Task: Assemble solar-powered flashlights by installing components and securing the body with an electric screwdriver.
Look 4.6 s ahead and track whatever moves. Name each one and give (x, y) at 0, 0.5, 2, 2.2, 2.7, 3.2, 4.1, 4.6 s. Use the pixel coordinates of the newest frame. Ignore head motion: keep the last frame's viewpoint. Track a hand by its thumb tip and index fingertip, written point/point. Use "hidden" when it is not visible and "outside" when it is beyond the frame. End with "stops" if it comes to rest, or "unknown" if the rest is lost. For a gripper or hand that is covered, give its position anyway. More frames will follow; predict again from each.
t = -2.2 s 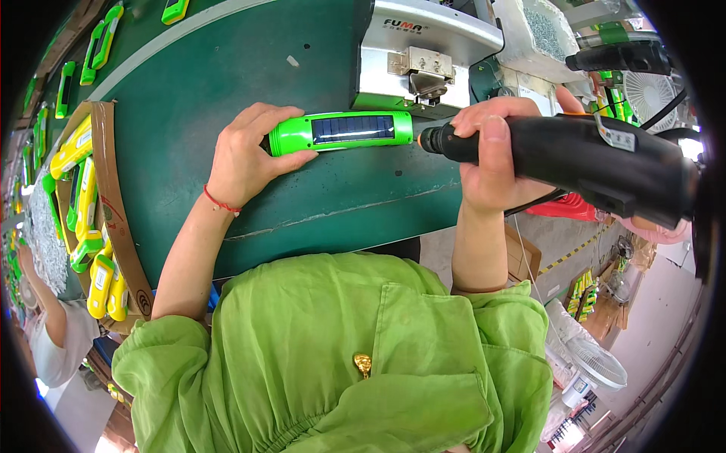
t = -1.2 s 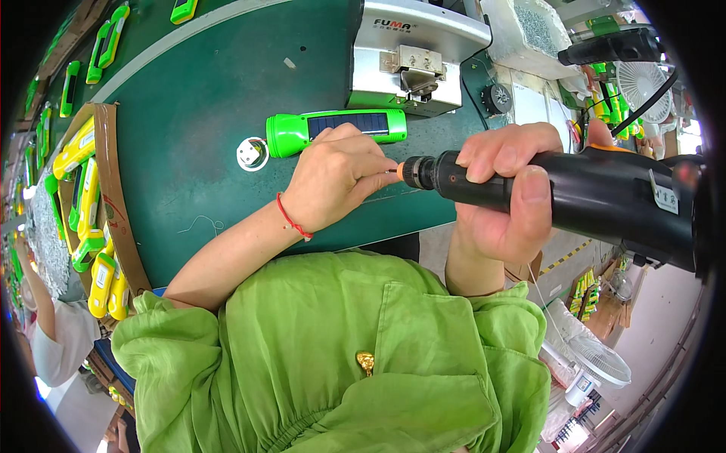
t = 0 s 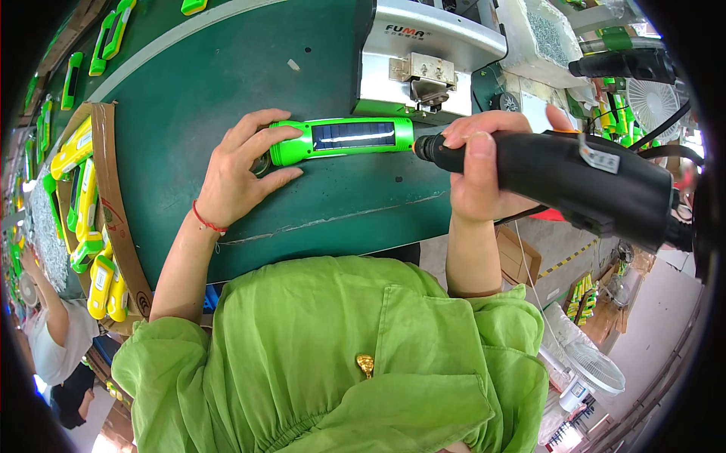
black electric screwdriver: (556, 176) (540, 166) (563, 72) (544, 172) (515, 175) (473, 180) (463, 154) (580, 191)
green and yellow solar flashlight: (343, 137) (341, 141) (368, 139) (367, 137) (361, 139) (374, 144) (366, 136) (282, 122)
left hand: (292, 173)/(295, 134) (292, 170)/(298, 134) (322, 169)/(330, 129) (330, 167)/(340, 126) (335, 168)/(342, 126) (356, 177)/(362, 132) (356, 163)/(362, 130) (274, 156)/(268, 115)
right hand: (477, 134)/(546, 108) (440, 132)/(519, 95) (496, 65)/(542, 17) (451, 135)/(537, 73) (396, 142)/(480, 86) (392, 169)/(450, 112) (375, 140)/(390, 137) (527, 167)/(583, 134)

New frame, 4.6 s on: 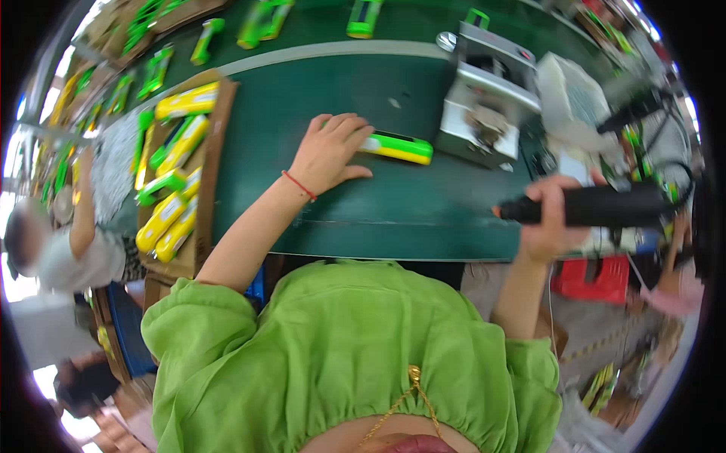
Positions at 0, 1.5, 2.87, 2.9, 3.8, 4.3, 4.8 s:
black electric screwdriver: (590, 207) (558, 213) (576, 204) (575, 205) (500, 163) (573, 187) (562, 177)
green and yellow solar flashlight: (383, 144) (379, 78) (431, 191) (430, 193) (411, 196) (413, 191) (411, 189)
left hand: (371, 166)/(377, 134) (369, 62)/(393, 84) (409, 210)/(424, 182) (410, 215)/(419, 180) (402, 210)/(402, 176) (381, 203)/(387, 172) (374, 199)/(380, 167)
right hand: (550, 187)/(591, 168) (503, 205)/(550, 171) (521, 192)/(576, 164) (524, 193)/(574, 164) (422, 152)/(472, 114) (526, 160)/(586, 138) (513, 157)/(555, 141)

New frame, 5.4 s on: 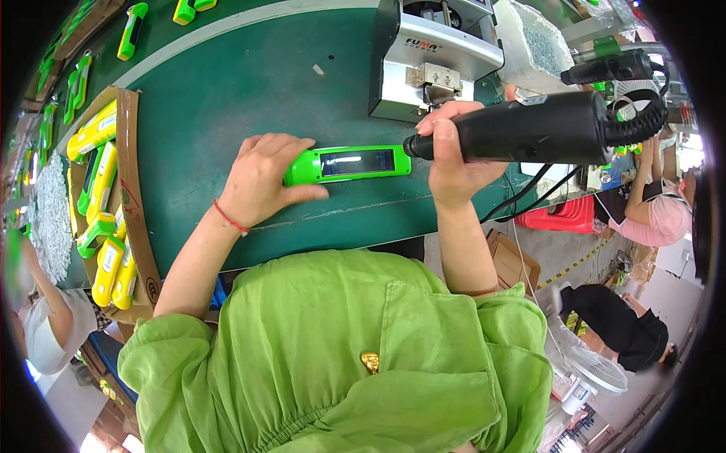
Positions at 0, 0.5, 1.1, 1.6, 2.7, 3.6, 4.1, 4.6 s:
black electric screwdriver: (516, 133) (558, 220) (524, 169) (525, 168) (522, 157) (524, 168) (572, 149) (556, 69)
green and yellow solar flashlight: (347, 164) (306, 171) (220, 118) outside hidden hidden hidden outside
green and yellow solar flashlight: outside outside outside outside (285, 146) (284, 149) (327, 162) (339, 161)
left hand: (312, 187)/(310, 146) (279, 187)/(274, 151) (234, 146)/(219, 145) outside (336, 148)/(320, 111) (327, 117)/(322, 117) (376, 177)/(378, 137) (376, 174)/(370, 139)
right hand: (442, 121)/(502, 93) (537, 241)/(589, 151) (478, 158)/(535, 119) (465, 164)/(523, 123) (468, 148)/(526, 107) (468, 156)/(532, 117) (516, 113)/(590, 93) (492, 44)/(531, 40)

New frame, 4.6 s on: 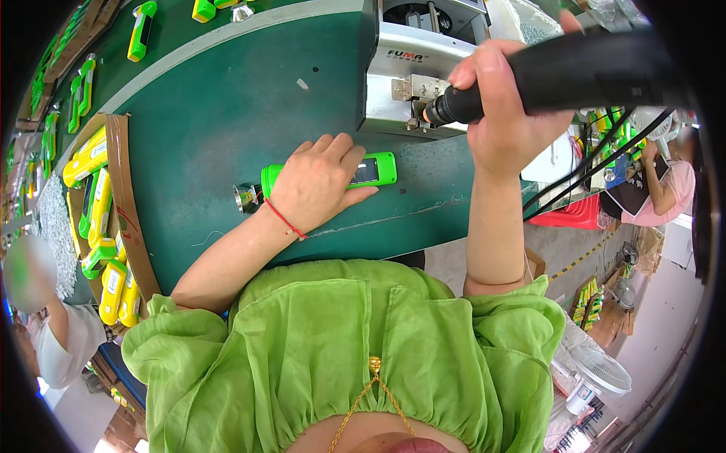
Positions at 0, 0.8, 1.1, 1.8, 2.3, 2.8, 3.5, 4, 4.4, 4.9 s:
black electric screwdriver: (556, 79) (506, 103) (502, 104) (544, 79) (509, 102) (495, 101) (517, 153) (520, 158) (507, 124) (495, 129)
green and yellow solar flashlight: (331, 174) (331, 175) (331, 174) (356, 171) (388, 169) (388, 170) (385, 163) (387, 161) (388, 167) (389, 167)
left hand: (367, 190)/(359, 154) (366, 190)/(358, 154) (366, 190)/(358, 156) (317, 202)/(307, 155) (357, 198)/(349, 152) (357, 198)/(348, 152) (364, 187)/(362, 177) (368, 190)/(366, 167) (361, 188)/(353, 153) (362, 187)/(354, 154)
right hand: (480, 53)/(526, 45) (415, 105)/(478, 60) (409, 109)/(471, 77) (496, 61)/(557, 20) (418, 97)/(494, 33) (419, 95)/(488, 35) (477, 138)/(557, 63) (453, 144)/(545, 66) (422, 105)/(511, 42) (433, 111)/(521, 44)

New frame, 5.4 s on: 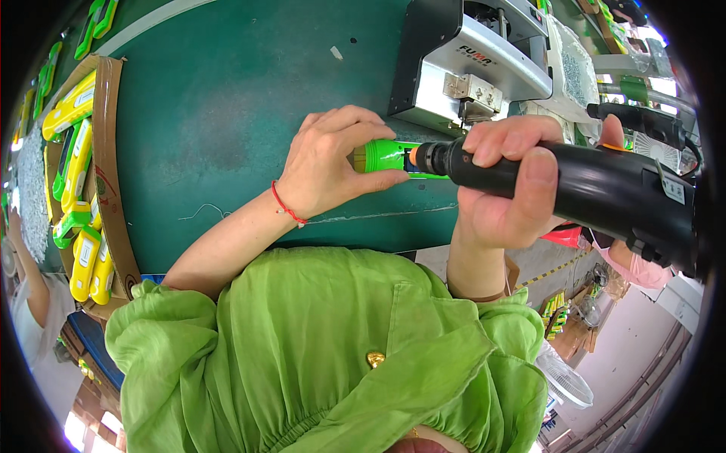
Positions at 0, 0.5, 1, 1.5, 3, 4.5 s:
black electric screwdriver: (567, 187) (569, 195) (554, 167) (558, 149) (565, 216) (510, 198)
green and yellow solar flashlight: (415, 160) (415, 161) (412, 160) (413, 160) (402, 145) (405, 150)
left hand: (388, 175)/(388, 139) (391, 174)/(398, 141) (390, 177)/(387, 140) (384, 181)/(383, 138) (362, 166)/(380, 125) (384, 179)/(389, 133)
right hand: (545, 164)/(601, 120) (551, 173)/(558, 130) (482, 124)/(575, 93) (446, 111)/(528, 82) (505, 173)/(587, 135) (455, 186)/(518, 132)

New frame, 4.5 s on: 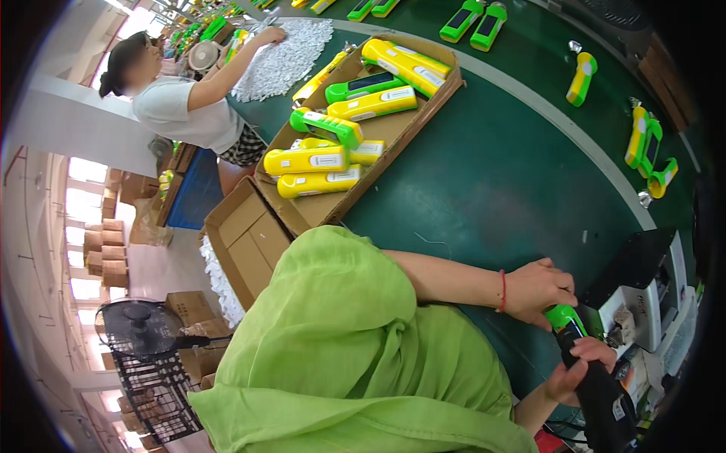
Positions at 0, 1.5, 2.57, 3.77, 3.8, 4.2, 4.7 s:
black electric screwdriver: (599, 391) hidden (613, 416) hidden outside (603, 424) (599, 426)
green and yellow solar flashlight: (568, 326) (572, 321) (569, 320) (550, 292) stops
left hand: (542, 333)/(571, 309) (552, 320)/(575, 313) (550, 323)/(573, 317) (531, 295)/(552, 278) (531, 298)/(552, 280) (529, 296)/(551, 278) (538, 286)/(551, 265)

